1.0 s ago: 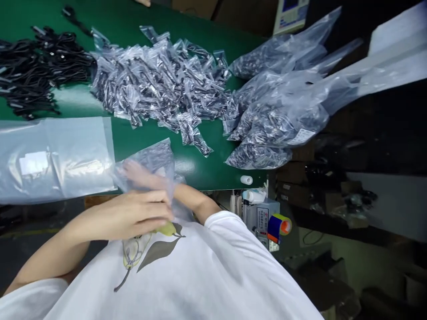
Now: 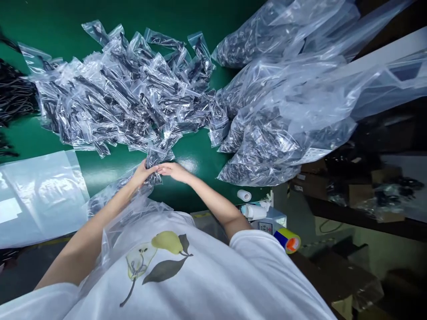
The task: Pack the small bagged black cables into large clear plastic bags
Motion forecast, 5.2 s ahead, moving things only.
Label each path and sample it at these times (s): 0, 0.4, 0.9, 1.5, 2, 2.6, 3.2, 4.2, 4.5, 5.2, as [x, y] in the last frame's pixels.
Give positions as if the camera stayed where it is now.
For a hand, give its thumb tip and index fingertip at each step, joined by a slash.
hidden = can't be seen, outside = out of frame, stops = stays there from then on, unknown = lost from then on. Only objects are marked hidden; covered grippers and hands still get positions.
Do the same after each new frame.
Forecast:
bunch of small bagged black cables: [157, 164] [140, 164] [132, 161] [124, 160] [131, 159] [127, 248] [132, 282] [129, 268] [132, 245] hidden
left hand: [161, 167]/[154, 161] [149, 163]/[146, 161] [141, 161]/[138, 156] [132, 163]/[130, 154] [140, 178]/[137, 164] [134, 270]/[142, 241] [118, 318]/[128, 276] [95, 286]/[97, 284] [94, 310]/[106, 299] outside
right hand: [163, 168]/[155, 167] [186, 135]/[181, 133] [164, 134]/[158, 128] [177, 109]/[180, 105] [131, 183]/[131, 166] [133, 228]/[118, 220] [142, 288]/[137, 268] [132, 270]/[125, 256] [123, 244]/[128, 240] [121, 242]/[126, 240]

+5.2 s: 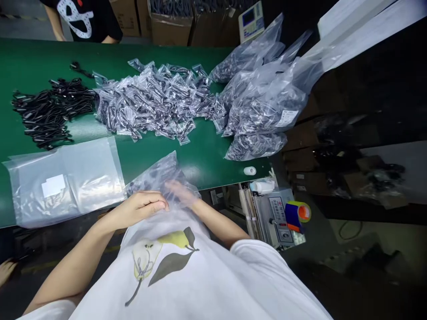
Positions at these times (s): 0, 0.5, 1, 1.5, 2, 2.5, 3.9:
bunch of small bagged black cables: hidden [177, 132] [176, 147] [173, 147] [173, 127] [184, 131] [179, 122]
left hand: [164, 206]/[165, 216] [170, 139]/[170, 132] [161, 152]/[164, 151] [161, 145]/[164, 146] [180, 127]/[179, 132] [183, 120]/[188, 126] [182, 116]/[180, 121]
right hand: [162, 186]/[163, 189] [189, 129]/[180, 126] [189, 145]/[183, 148] [183, 148]/[176, 144] [207, 110]/[203, 107] [188, 121]/[185, 121] [196, 92]/[192, 96]

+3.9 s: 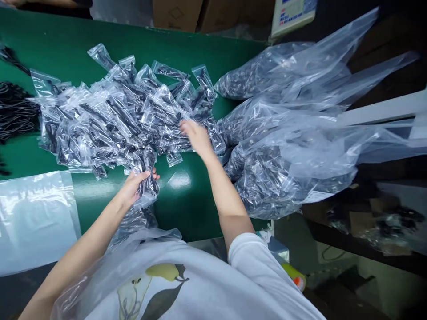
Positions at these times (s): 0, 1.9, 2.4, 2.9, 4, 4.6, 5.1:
large clear plastic bag: [132, 238] [126, 246] [123, 254] hidden [124, 251] stops
bunch of small bagged black cables: [147, 178] [131, 269] [97, 245] hidden hidden hidden hidden
left hand: [152, 171]/[152, 170] outside outside [54, 266]/[77, 229] [115, 183]/[122, 170] [121, 180]/[119, 184] [133, 201]/[140, 200]
right hand: [180, 126]/[176, 126] [135, 285]/[130, 264] [92, 247]/[87, 246] unknown

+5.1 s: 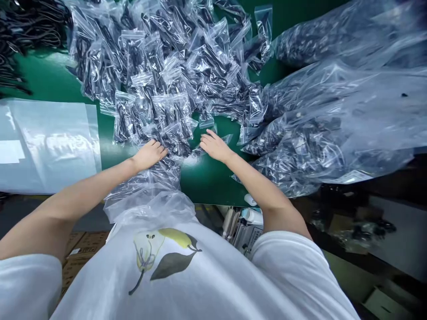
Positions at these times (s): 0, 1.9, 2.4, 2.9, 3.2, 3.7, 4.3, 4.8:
large clear plastic bag: [148, 194] [160, 224] [145, 201] [147, 193] stops
bunch of small bagged black cables: hidden hidden hidden hidden hidden hidden [166, 134] [163, 146]
left hand: [159, 152]/[165, 153] [145, 252]/[157, 229] [127, 292]/[139, 291] outside/[124, 310] [146, 163]/[148, 154] [150, 151]/[152, 151] [158, 152]/[161, 151] [152, 150]/[156, 139]

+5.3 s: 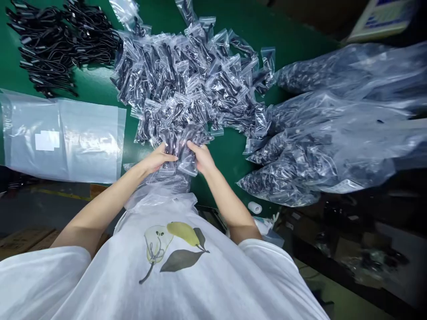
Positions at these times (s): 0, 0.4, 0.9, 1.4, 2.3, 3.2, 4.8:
large clear plastic bag: [160, 194] [160, 194] [160, 181] [163, 178] [162, 199] [157, 183] [157, 183]
bunch of small bagged black cables: [180, 149] [179, 159] hidden hidden hidden hidden hidden
bunch of small bagged black cables: hidden hidden hidden hidden hidden [166, 133] [147, 129]
left hand: [178, 159]/[178, 141] [179, 187]/[185, 148] [149, 235]/[153, 232] [155, 264]/[168, 254] [120, 221]/[142, 217] [161, 141]/[162, 133] [137, 141]/[134, 134]
right hand: [187, 141]/[186, 142] [168, 158]/[174, 149] unknown

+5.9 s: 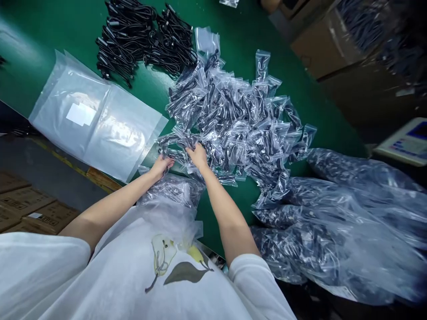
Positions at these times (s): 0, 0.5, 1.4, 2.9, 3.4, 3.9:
large clear plastic bag: [172, 203] [172, 203] [166, 209] [166, 219] [172, 220] [172, 204]
bunch of small bagged black cables: [177, 148] [179, 153] [158, 270] hidden hidden hidden
left hand: [175, 161]/[172, 156] [176, 166]/[177, 156] [144, 253]/[153, 239] [134, 273]/[136, 266] [139, 279]/[138, 258] [126, 270]/[131, 244]
right hand: [186, 148]/[188, 147] [179, 165]/[184, 155] [150, 280]/[167, 253] unknown

